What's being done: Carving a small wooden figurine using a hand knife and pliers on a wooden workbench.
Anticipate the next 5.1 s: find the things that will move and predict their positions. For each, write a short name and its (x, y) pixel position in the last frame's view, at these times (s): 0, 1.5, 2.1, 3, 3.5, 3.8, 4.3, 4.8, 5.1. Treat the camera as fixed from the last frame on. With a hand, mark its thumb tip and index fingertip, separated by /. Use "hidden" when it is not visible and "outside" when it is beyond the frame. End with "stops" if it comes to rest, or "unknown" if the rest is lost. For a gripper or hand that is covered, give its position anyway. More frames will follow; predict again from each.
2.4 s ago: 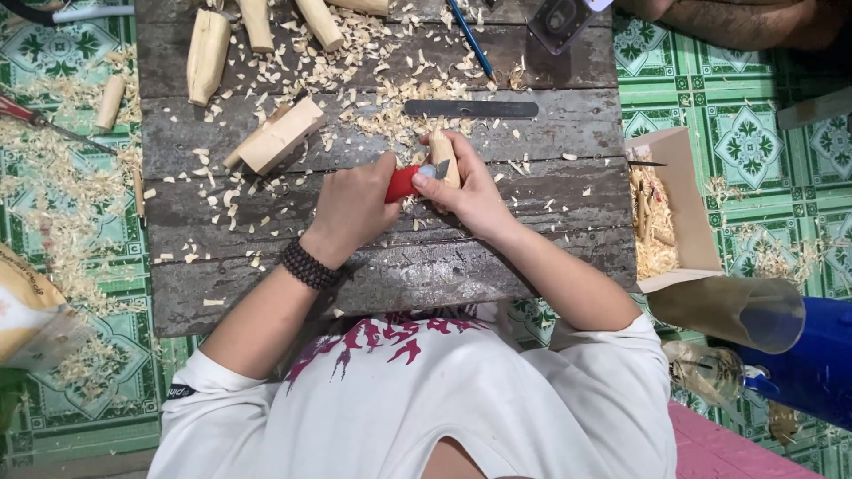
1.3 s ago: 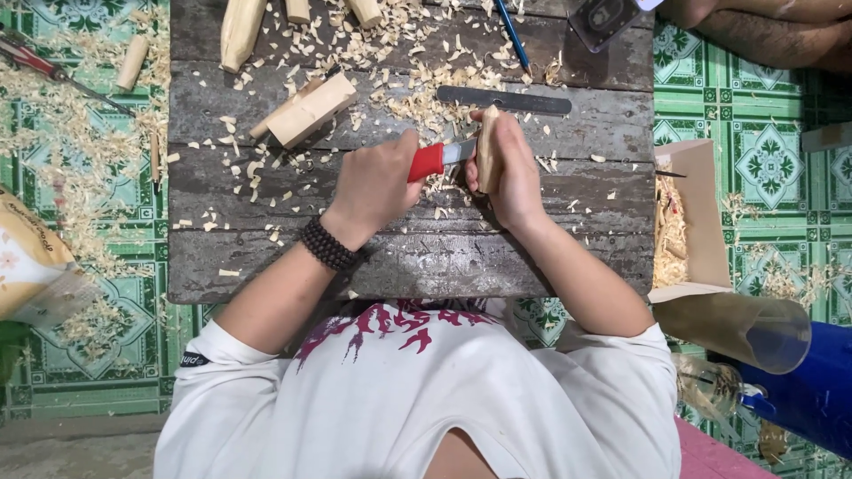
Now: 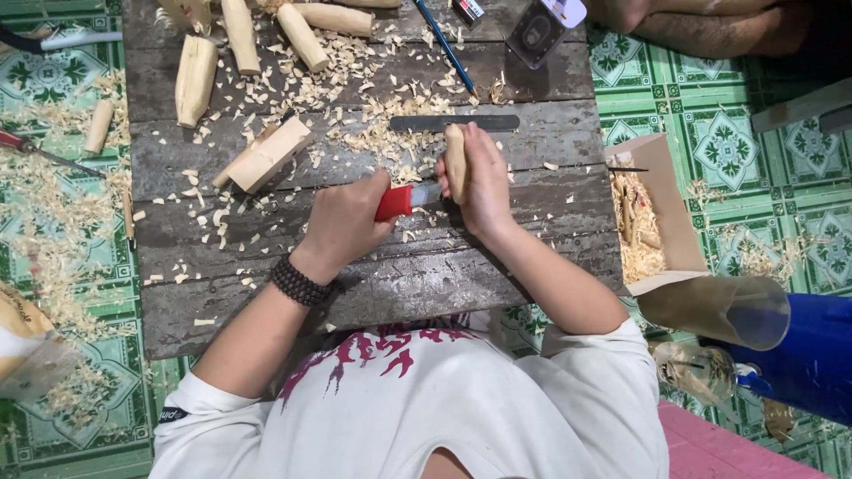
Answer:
red utility knife: (391, 204) (335, 180) (316, 171) (233, 153) (152, 139) (241, 154) (384, 194) (391, 196) (384, 187)
small partly carved wooden figurine: (455, 162) (490, 122) (523, 116) (465, 144) (485, 130) (455, 158) (425, 172) stops
left hand: (390, 210)/(381, 195) (366, 166)/(382, 176) (336, 155)/(354, 168) (262, 117)/(277, 127) (139, 107)/(162, 121) (273, 145)/(289, 151) (381, 211)/(373, 187) (387, 211)/(375, 190) (379, 205)/(366, 188)
right hand: (476, 124)/(445, 131) (496, 105)/(492, 90) (543, 93)/(501, 89) (459, 138)/(451, 113) (495, 105)/(462, 108) (453, 147)/(436, 129) (405, 216)/(400, 154) (400, 201)/(413, 136) (396, 199)/(407, 153)

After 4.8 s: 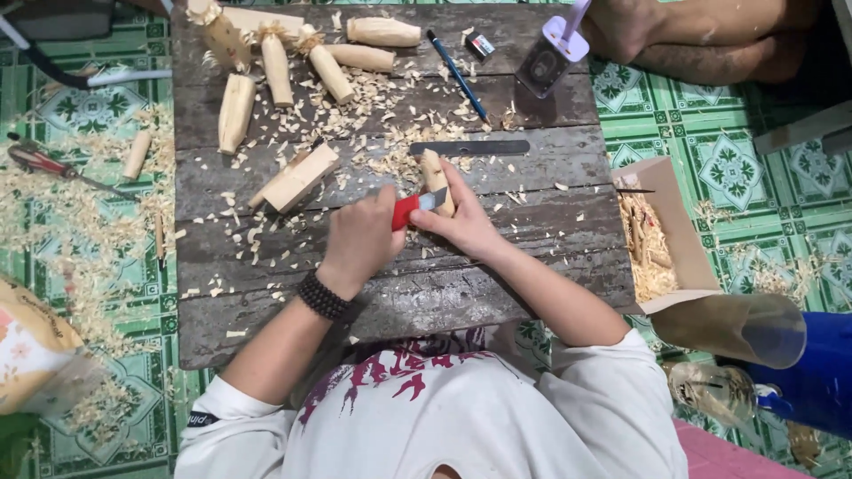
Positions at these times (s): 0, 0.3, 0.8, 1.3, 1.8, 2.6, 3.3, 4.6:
red utility knife: (401, 213) (394, 204) (390, 210) (390, 210) (384, 200) (398, 208) (387, 202) (395, 213)
left hand: (396, 227)/(385, 207) (389, 222)/(377, 206) (386, 225)/(376, 207) (383, 222)/(377, 205) (384, 213)/(374, 197) (385, 219)/(382, 199) (385, 219)/(374, 198) (387, 227)/(380, 207)
right hand: (409, 216)/(421, 155) (406, 215)/(416, 171) (406, 218)/(420, 166) (406, 217)/(420, 169) (409, 199)/(419, 174) (406, 207)/(419, 170) (415, 196)/(419, 172) (406, 213)/(412, 183)

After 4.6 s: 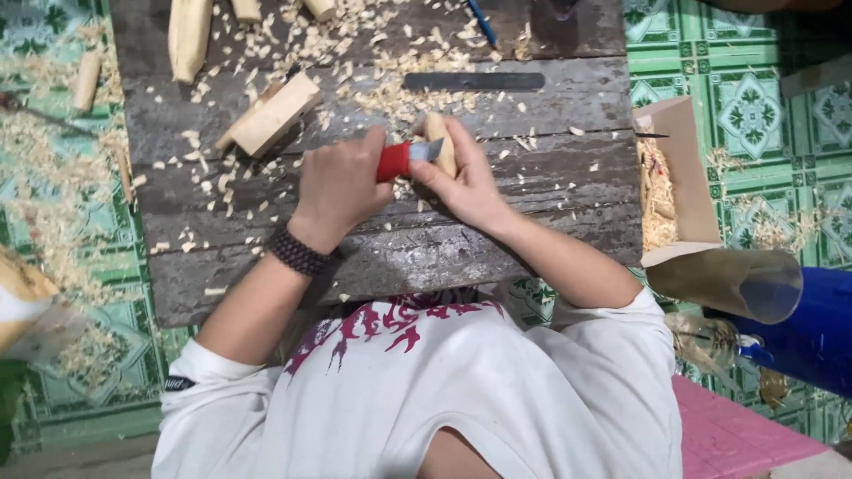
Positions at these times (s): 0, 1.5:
right hand: (403, 163)/(411, 128) (411, 146)/(415, 130)

